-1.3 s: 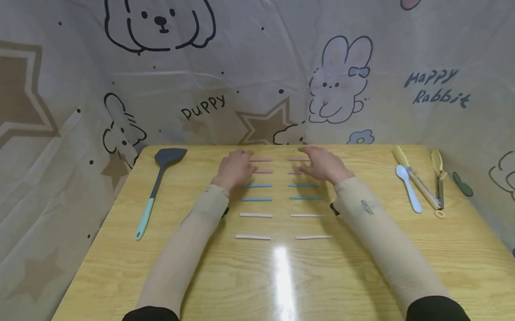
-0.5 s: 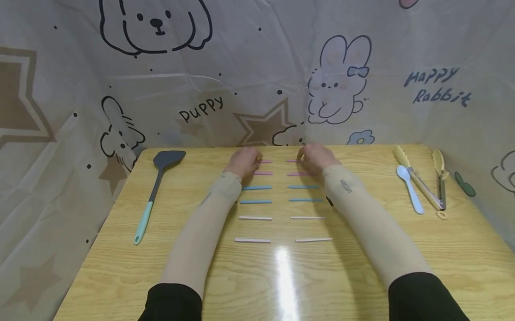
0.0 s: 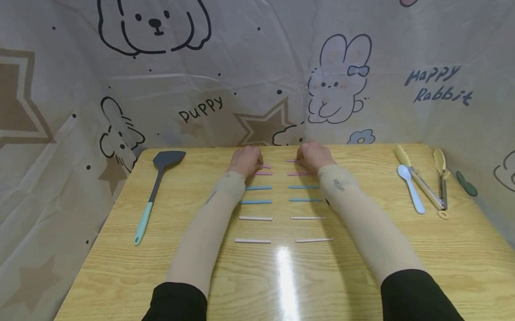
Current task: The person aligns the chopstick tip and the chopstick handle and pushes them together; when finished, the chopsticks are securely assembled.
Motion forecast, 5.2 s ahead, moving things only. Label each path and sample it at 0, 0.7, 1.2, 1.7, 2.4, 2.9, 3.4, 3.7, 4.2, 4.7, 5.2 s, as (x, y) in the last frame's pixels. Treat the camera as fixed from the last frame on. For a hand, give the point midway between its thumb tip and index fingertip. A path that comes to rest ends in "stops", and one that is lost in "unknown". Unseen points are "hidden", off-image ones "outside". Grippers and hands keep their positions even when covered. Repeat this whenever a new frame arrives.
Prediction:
pink chopstick handle: (261, 167) (259, 166) (257, 160) (260, 162) (263, 173) (264, 173) (265, 175) (266, 175) (268, 174) (269, 173) (271, 172)
pink chopstick tip: (295, 161) (298, 161) (305, 152) (299, 165) (295, 173) (292, 174) (290, 175) (289, 175) stops
left hand: (262, 165) (257, 164) (256, 161) (259, 162) (262, 173) (264, 173) (265, 175) (265, 175) (266, 174) stops
right hand: (296, 161) (298, 161) (307, 154) (301, 166) (298, 174) (296, 175) (295, 177) (294, 176) (296, 173) stops

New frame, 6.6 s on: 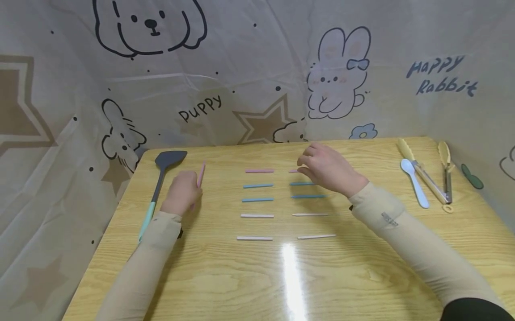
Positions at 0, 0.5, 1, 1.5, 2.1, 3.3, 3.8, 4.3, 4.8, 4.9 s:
pink chopstick handle: (200, 183) (192, 200) (190, 204) (189, 205) hidden (191, 202) stops
pink chopstick tip: (203, 169) (197, 177) (197, 179) (197, 180) hidden (197, 179) stops
pink chopstick handle: (259, 171) (259, 171) (259, 171) (259, 171) (259, 171) (263, 170) (262, 166) (265, 161) stops
pink chopstick tip: (297, 171) (297, 171) (297, 171) (297, 171) (297, 171) (299, 171) (299, 166) (294, 159) stops
left hand: (200, 190) (195, 196) (196, 200) (195, 200) (224, 175) (260, 170) (259, 165) (259, 163) (263, 162) (264, 162)
right hand: (298, 169) (304, 169) (300, 169) (298, 172) (297, 173) (300, 170) (300, 166) (294, 160) stops

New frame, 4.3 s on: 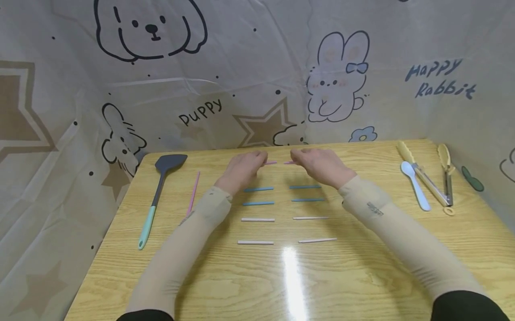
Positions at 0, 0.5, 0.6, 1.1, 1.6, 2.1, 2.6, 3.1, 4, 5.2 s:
pink chopstick handle: (266, 164) (267, 163) (268, 165) (270, 164) (270, 163) (272, 164) (271, 164) (270, 164) (263, 170) (209, 203)
pink chopstick tip: (295, 162) (292, 161) (291, 161) (291, 161) (290, 161) (289, 162) (286, 162) (285, 164) (278, 167) (220, 176)
left hand: (259, 166) (263, 165) (264, 165) (267, 165) (267, 163) (269, 165) (265, 165) (260, 165) (261, 173) (217, 189)
right hand: (294, 164) (294, 162) (293, 163) (294, 163) (293, 164) (295, 164) (292, 163) (290, 163) (285, 166) (283, 169)

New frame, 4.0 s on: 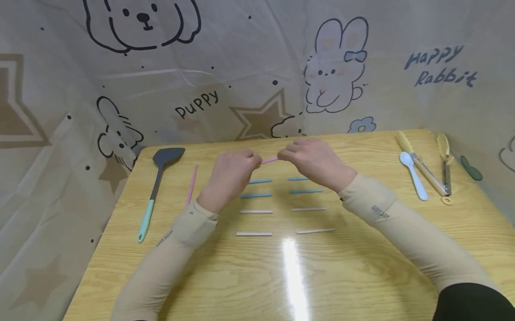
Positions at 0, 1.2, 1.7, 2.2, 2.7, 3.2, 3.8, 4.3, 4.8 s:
pink chopstick handle: (261, 162) (207, 196) (201, 202) (201, 204) (201, 203) (201, 203) (200, 203) (201, 199) (202, 194)
pink chopstick tip: (276, 159) (217, 169) (209, 176) stops
left hand: (258, 165) (215, 182) (208, 189) (206, 189) (206, 188) (206, 188) (206, 188) (233, 175) (261, 177)
right hand: (283, 158) (281, 160) (284, 163) (283, 165) (289, 167) (297, 175) (300, 178) (300, 175) (302, 170)

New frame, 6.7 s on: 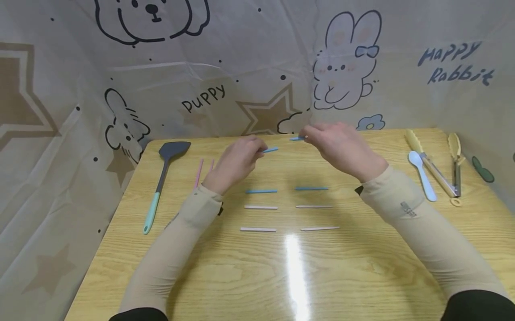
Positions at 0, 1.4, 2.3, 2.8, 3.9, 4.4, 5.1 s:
blue chopstick handle: (265, 151) (268, 151) (270, 151) (271, 153) (273, 159) (274, 161) (242, 164)
blue chopstick tip: (303, 138) (292, 150) (290, 150) (290, 151) (283, 157) (271, 153) (257, 149)
left hand: (264, 153) (267, 152) (267, 152) (267, 153) (272, 161) (275, 164) (242, 168)
right hand: (301, 142) (295, 152) (295, 152) (295, 153) (290, 158) (286, 160) (294, 169)

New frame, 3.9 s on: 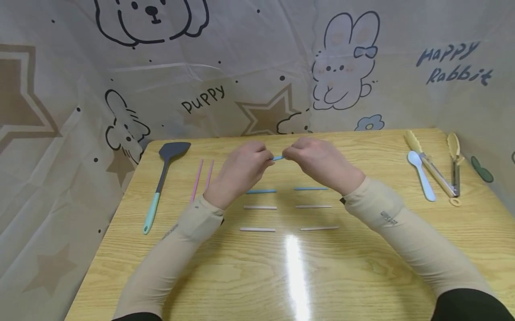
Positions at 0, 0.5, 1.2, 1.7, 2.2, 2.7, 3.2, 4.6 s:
blue chopstick handle: (272, 160) (273, 162) (241, 165) (222, 194) (219, 198) (218, 198) (219, 199) (220, 190)
blue chopstick tip: (282, 157) (271, 154) (256, 149) (232, 161) (226, 170) stops
left hand: (271, 161) (274, 164) (241, 168) (227, 175) (222, 179) (222, 180) (222, 181) (264, 190)
right hand: (289, 158) (285, 160) (294, 169) (301, 182) (304, 187) stops

